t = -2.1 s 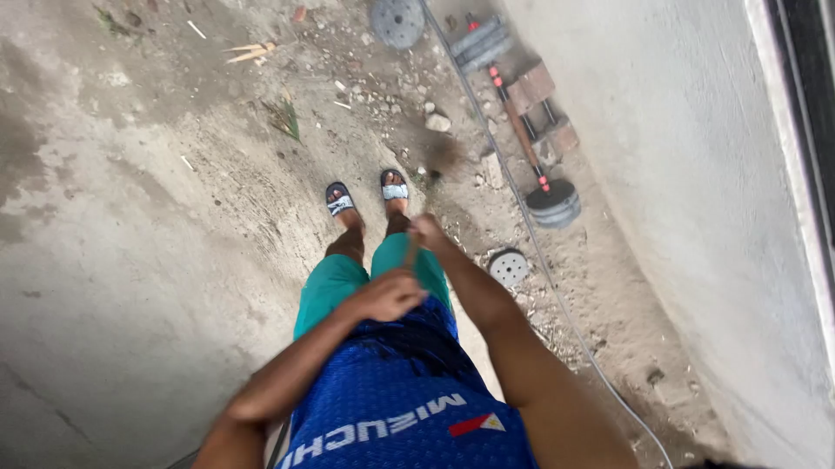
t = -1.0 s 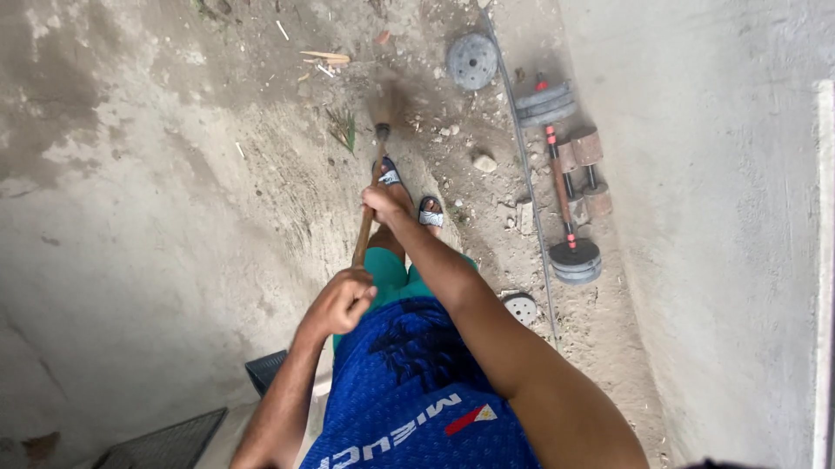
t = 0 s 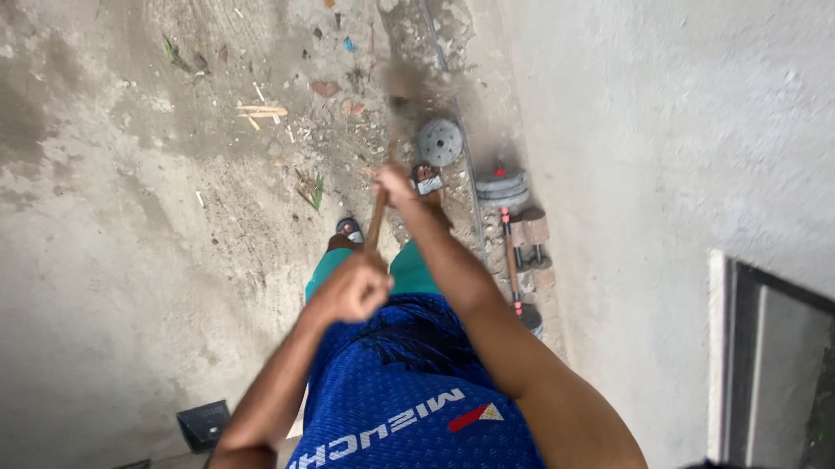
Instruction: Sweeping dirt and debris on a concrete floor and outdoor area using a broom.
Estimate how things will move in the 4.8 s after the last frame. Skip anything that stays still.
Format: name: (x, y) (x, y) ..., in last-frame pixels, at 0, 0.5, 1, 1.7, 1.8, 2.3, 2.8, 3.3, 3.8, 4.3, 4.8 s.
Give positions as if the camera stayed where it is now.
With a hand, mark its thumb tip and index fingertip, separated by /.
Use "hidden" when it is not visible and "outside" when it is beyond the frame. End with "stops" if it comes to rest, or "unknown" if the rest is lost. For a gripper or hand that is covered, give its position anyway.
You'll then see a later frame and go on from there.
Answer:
wooden-handled stick broom: (389, 164) (436, 140) (371, 163) (362, 286) (359, 287) (300, 218) (317, 234) (287, 163) (309, 40) (364, 131) (349, 48)
left hand: (384, 290)/(368, 296) (503, 266)/(481, 273) (414, 231)/(413, 252) (493, 279)/(469, 291) (460, 265)/(446, 274) (428, 311)/(411, 315) (411, 244)/(397, 252) (457, 114)/(439, 108) outside outside outside
right hand: (378, 170)/(381, 165) (426, 165)/(422, 165) (365, 168)/(369, 167) (377, 255)/(382, 250) (365, 256)/(369, 251) (326, 184)/(329, 183) (341, 197)/(346, 195) (333, 145)/(328, 145) (338, 40)/(340, 39) (381, 89)/(383, 84) (370, 39)/(374, 36)

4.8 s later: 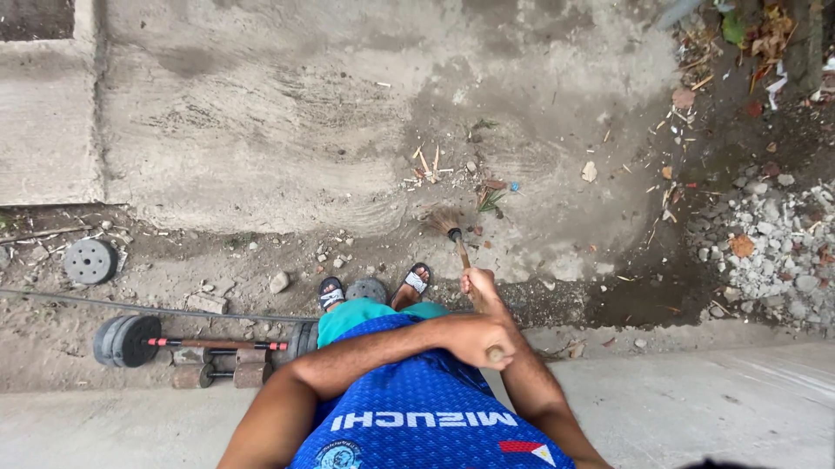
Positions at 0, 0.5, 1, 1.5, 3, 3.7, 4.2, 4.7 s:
wooden-handled stick broom: (465, 259) (372, 264) (402, 251) (324, 243) (397, 222) (492, 198) (430, 198) (442, 181)
left hand: (503, 366)/(487, 356) (437, 377)/(430, 364) (363, 362)/(343, 350) (350, 334)/(349, 334) (469, 316)/(465, 308) (512, 301)/(491, 289) (495, 277)/(485, 269) (472, 296)/(466, 286)
right hand: (462, 272)/(464, 276) (389, 269)/(394, 274) (421, 238)/(416, 246) (347, 244)/(347, 250) (407, 241)/(404, 242) (475, 216)/(476, 218) (433, 211)/(435, 213) (432, 214)/(439, 215)

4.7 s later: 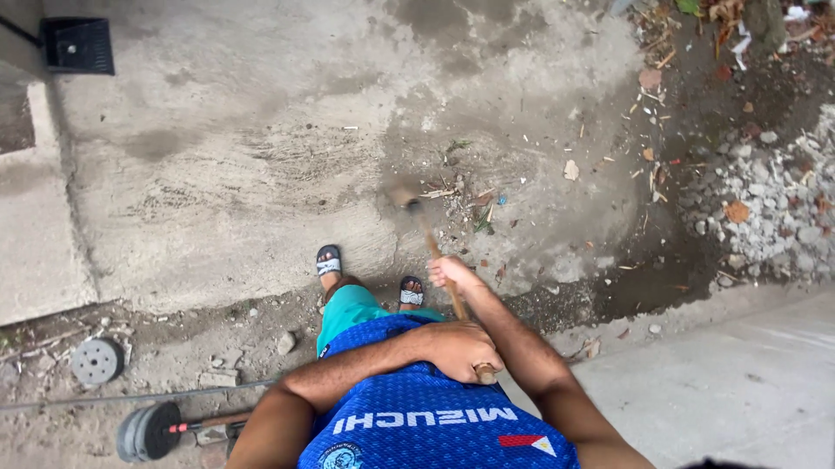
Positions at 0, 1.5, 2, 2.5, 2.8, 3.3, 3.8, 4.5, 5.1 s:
wooden-handled stick broom: (432, 244) (366, 169) (235, 121) (417, 108) (296, 67) (419, 121) (237, 45) (351, 116) (398, 127)
left hand: (484, 379)/(475, 369) (310, 263)/(300, 250) (322, 202)/(316, 199) (355, 157)/(339, 146) (371, 160)/(363, 158) (351, 165)/(352, 155) (270, 106)/(269, 104) (215, 124)/(218, 115) (357, 63)/(350, 55)
right hand: (428, 265)/(435, 266) (355, 194)/(356, 196) (300, 145)/(305, 145) (422, 159)/(420, 161) (321, 102)/(308, 107) (416, 154)/(414, 155) (283, 97)/(291, 99) (363, 162)/(360, 161) (393, 155)/(389, 156)

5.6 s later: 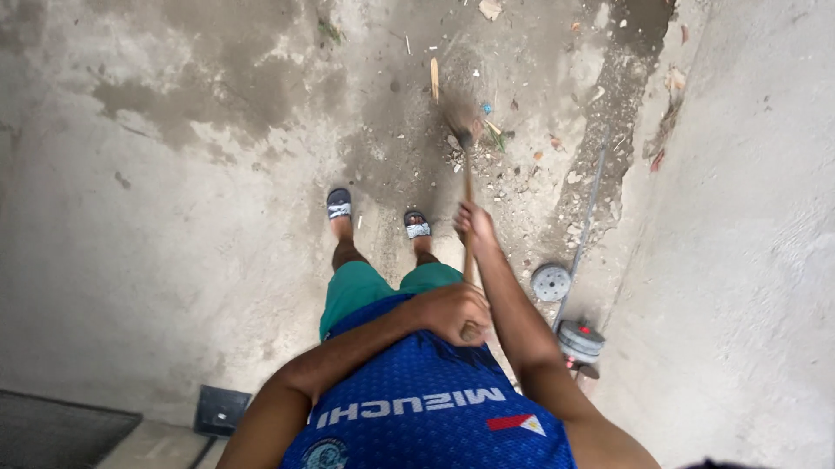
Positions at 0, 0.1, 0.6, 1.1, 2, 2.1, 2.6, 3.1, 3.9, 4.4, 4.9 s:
wooden-handled stick broom: (468, 195) (489, 229) (381, 130) (421, 255) (399, 170) (422, 204) (478, 208) (515, 145) (469, 55) (466, 127) (470, 30)
left hand: (479, 337)/(468, 332) (483, 338)/(461, 323) (329, 185)/(318, 186) (330, 323)/(322, 309) (323, 306)/(318, 280) (343, 314)/(336, 288) (428, 260)/(424, 254) (496, 265)/(499, 262) (441, 121)/(439, 113) (423, 134)/(420, 127) (443, 62)/(438, 46)
right hand: (463, 199)/(468, 209) (485, 232)/(486, 237) (376, 149)/(375, 147) (425, 269)/(419, 278) (400, 185)/(398, 201) (423, 217)/(421, 224) (455, 210)/(457, 215) (476, 158)/(477, 167) (434, 92)/(434, 95) (437, 159)/(437, 158) (424, 73)/(428, 79)

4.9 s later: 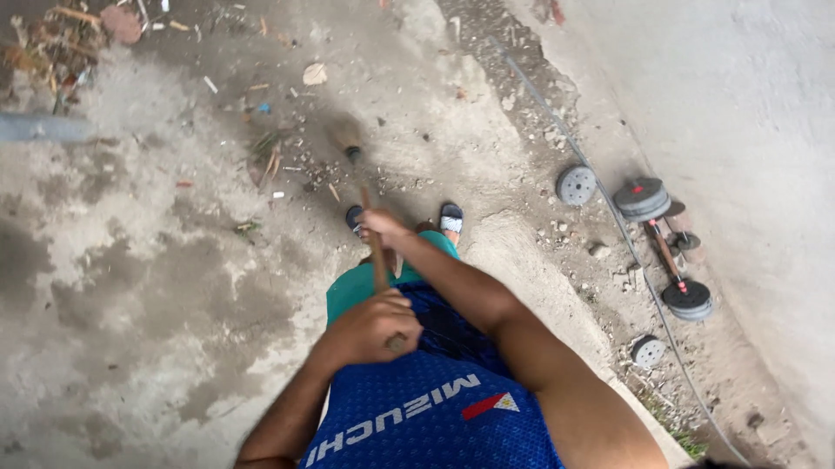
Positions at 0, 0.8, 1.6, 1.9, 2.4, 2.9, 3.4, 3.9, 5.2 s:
wooden-handled stick broom: (365, 201) (420, 168) (518, 71) outside (560, 2) outside outside outside (387, 82)
left hand: (411, 339)/(399, 342) (567, 234)/(558, 233) (633, 148)/(627, 147) (731, 86)/(720, 81) (747, 16)/(737, 16) (696, 1)/(687, 1) outside (714, 16)/(700, 19) (609, 47)/(604, 56)
right hand: (355, 219)/(363, 219) (391, 201)/(400, 202) (476, 129)/(478, 134) (539, 56)/(541, 58) (519, 88)/(524, 86) (534, 41)/(535, 43) (582, 40)/(584, 41) (557, 53)/(559, 54) (391, 101)/(407, 100)

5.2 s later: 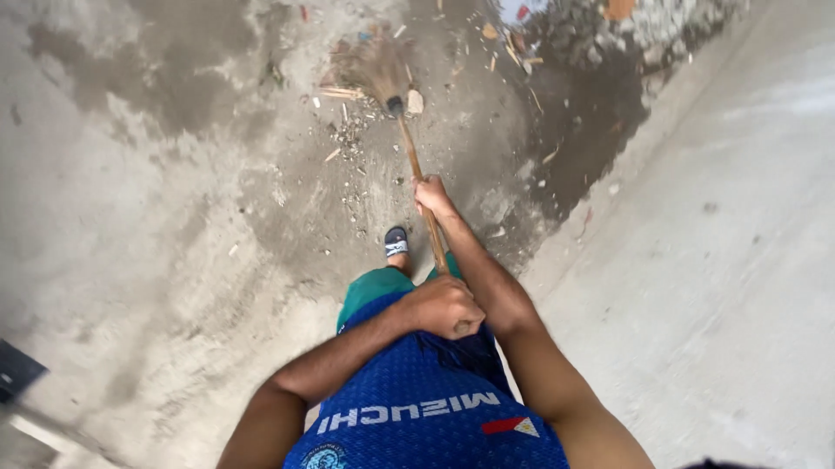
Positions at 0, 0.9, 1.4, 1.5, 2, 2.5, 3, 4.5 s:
wooden-handled stick broom: (414, 163) (476, 161) (489, 166) (500, 121) (462, 238) (451, 123) (398, 276) (347, 134)
left hand: (470, 327)/(463, 325) (570, 209)/(571, 189) (498, 240)/(489, 229) (484, 261)/(475, 251) (483, 269)/(477, 268) (453, 288)/(443, 278) (377, 323)/(372, 321) (299, 277)/(299, 259)
right hand: (410, 177)/(415, 190) (498, 184)/(500, 178) (490, 163)/(497, 168) (502, 128)/(506, 131) (472, 238)/(480, 239) (454, 131)/(459, 136) (413, 273)/(410, 278) (347, 142)/(345, 143)

